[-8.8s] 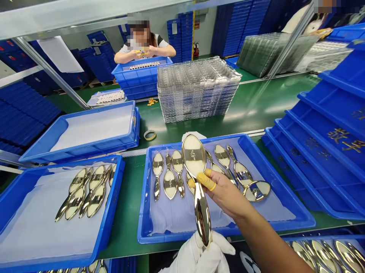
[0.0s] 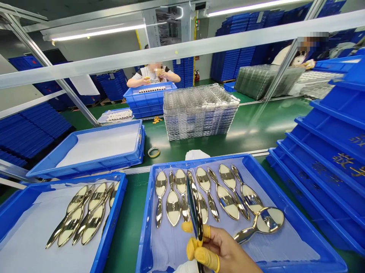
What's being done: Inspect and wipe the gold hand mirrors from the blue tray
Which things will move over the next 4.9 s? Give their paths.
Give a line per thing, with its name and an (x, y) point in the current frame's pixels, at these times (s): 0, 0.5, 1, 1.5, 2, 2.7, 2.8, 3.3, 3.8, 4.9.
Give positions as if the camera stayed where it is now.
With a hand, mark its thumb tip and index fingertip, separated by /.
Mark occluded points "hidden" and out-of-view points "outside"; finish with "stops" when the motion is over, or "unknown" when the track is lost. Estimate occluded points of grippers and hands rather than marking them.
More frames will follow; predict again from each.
gold hand mirror: (198, 231) (201, 224) (198, 215) (194, 211) (197, 197) (203, 205) (203, 206) (197, 206) (197, 206) (194, 225)
right hand: (193, 251)/(182, 242) (208, 230)/(199, 241) (202, 213)/(195, 221) (194, 205)/(191, 212) (199, 200)/(196, 210) (205, 200)/(195, 207) (203, 201)/(194, 206) (191, 204)/(189, 210) (195, 194)/(190, 203) (196, 220)/(190, 233)

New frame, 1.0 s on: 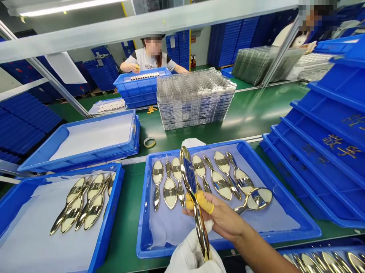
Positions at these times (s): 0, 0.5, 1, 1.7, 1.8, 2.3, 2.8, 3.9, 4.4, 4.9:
gold hand mirror: (193, 197) (190, 194) (193, 181) (199, 187) (199, 188) (192, 189) (193, 189) (190, 206) (189, 206) (193, 207)
right hand: (197, 195)/(190, 203) (190, 188)/(187, 195) (193, 183)/(191, 193) (199, 183)/(190, 190) (198, 184)/(189, 189) (187, 187)/(185, 193) (190, 178)/(186, 187) (191, 201)/(186, 213) (189, 204)/(185, 212) (187, 207)/(189, 220)

